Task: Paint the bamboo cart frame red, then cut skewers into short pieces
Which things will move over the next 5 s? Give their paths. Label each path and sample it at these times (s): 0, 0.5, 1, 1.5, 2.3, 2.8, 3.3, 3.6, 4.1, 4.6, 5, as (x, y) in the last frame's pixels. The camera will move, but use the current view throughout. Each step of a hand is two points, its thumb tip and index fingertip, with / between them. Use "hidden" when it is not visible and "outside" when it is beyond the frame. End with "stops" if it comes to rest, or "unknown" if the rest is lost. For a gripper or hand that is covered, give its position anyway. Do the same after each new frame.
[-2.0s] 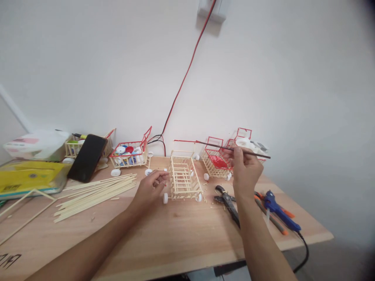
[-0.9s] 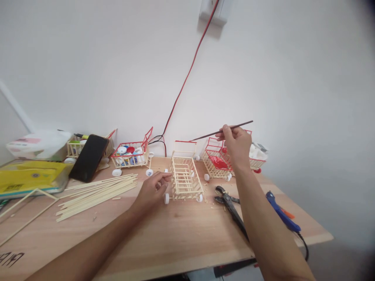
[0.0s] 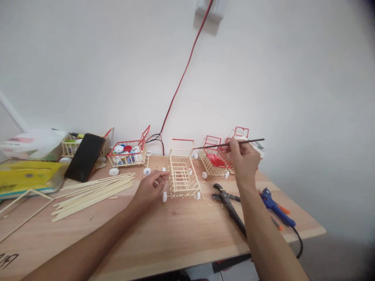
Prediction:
thin dark paintbrush: (229, 144) (227, 139) (229, 142) (226, 142) (229, 144) (229, 152) (229, 153) (231, 148) (229, 152) (224, 154) (220, 155)
right hand: (233, 139)/(229, 143) (232, 134)/(227, 137) (231, 138)/(227, 139) (227, 139)/(222, 141) (232, 142)/(228, 142) (232, 150)/(229, 150) (231, 151)/(228, 151) (235, 146)/(232, 147) (232, 150)/(229, 150) (226, 154)/(223, 152) (223, 155)/(218, 154)

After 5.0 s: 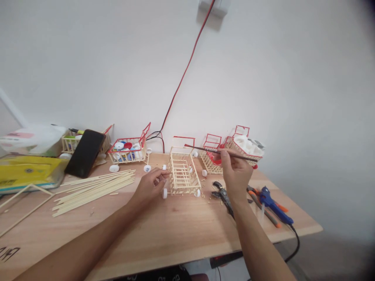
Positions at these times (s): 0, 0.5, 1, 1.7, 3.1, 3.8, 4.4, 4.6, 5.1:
thin dark paintbrush: (221, 153) (206, 154) (219, 155) (223, 157) (204, 143) (202, 149) (200, 149) (199, 152) (199, 154)
right hand: (224, 153)/(219, 151) (209, 153)/(205, 153) (221, 155)/(217, 153) (225, 157)/(220, 156) (205, 144)/(199, 143) (202, 151)/(197, 149) (201, 153)/(195, 149) (200, 156)/(193, 152) (199, 157)/(193, 153)

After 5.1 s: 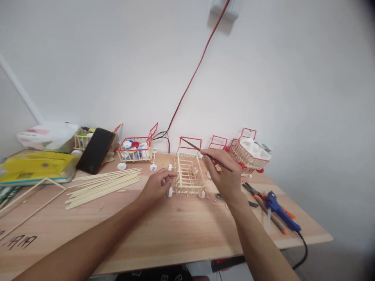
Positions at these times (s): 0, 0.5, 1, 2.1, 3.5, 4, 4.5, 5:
thin dark paintbrush: (207, 155) (208, 156) (206, 165) (206, 168) (208, 163) (222, 167) (214, 166) (232, 171)
left hand: (171, 182)/(178, 177) (171, 181)/(178, 177) (173, 182)/(178, 177) (175, 184)/(179, 179) (177, 185)/(180, 179) stops
right hand: (207, 158)/(201, 154) (207, 159)/(202, 154) (206, 169)/(201, 163) (206, 171)/(201, 166) (210, 165)/(205, 161) (222, 167)/(219, 166) (217, 168)/(212, 164) (233, 172)/(229, 170)

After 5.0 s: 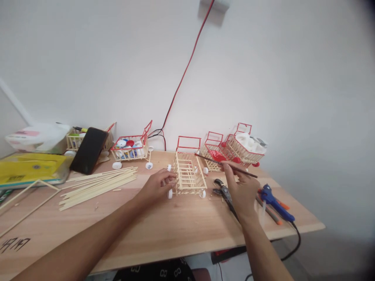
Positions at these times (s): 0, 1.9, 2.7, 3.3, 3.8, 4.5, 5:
thin dark paintbrush: (226, 165) (273, 178) (233, 154) (238, 149) (247, 148) (227, 161) (224, 161)
right hand: (227, 166)/(223, 165) (271, 178)/(263, 174) (235, 153)/(233, 155) (240, 146)/(238, 149) (250, 147)/(245, 147) (226, 163)/(222, 160) (223, 163)/(219, 159)

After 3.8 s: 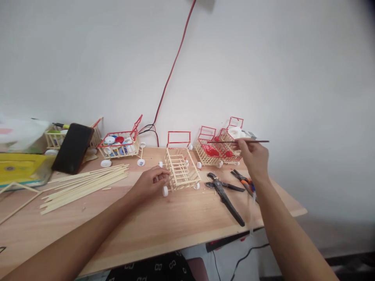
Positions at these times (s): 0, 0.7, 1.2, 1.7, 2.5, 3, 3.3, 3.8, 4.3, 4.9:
thin dark paintbrush: (238, 141) (218, 154) (216, 155) (222, 155) (213, 158) (195, 160) (198, 163) (208, 180) (208, 155) (204, 149)
right hand: (240, 140)/(236, 141) (218, 157)/(213, 153) (215, 157)/(210, 153) (220, 158)/(215, 154) (213, 161)/(207, 158) (195, 163)/(189, 159) (198, 167)/(191, 164) (207, 182)/(200, 178) (209, 157)/(204, 155) (207, 149)/(203, 149)

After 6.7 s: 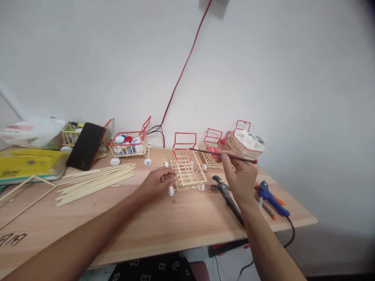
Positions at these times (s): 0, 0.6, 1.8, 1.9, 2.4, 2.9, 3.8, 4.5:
thin dark paintbrush: (223, 155) (202, 158) (208, 147) (209, 144) (207, 164) (215, 174) (225, 183) (232, 188)
right hand: (224, 156)/(219, 154) (202, 161)/(196, 156) (209, 147)/(202, 145) (209, 146)/(203, 143) (208, 166)/(202, 163) (215, 176)/(208, 173) (223, 185)/(217, 182) (227, 190)/(220, 187)

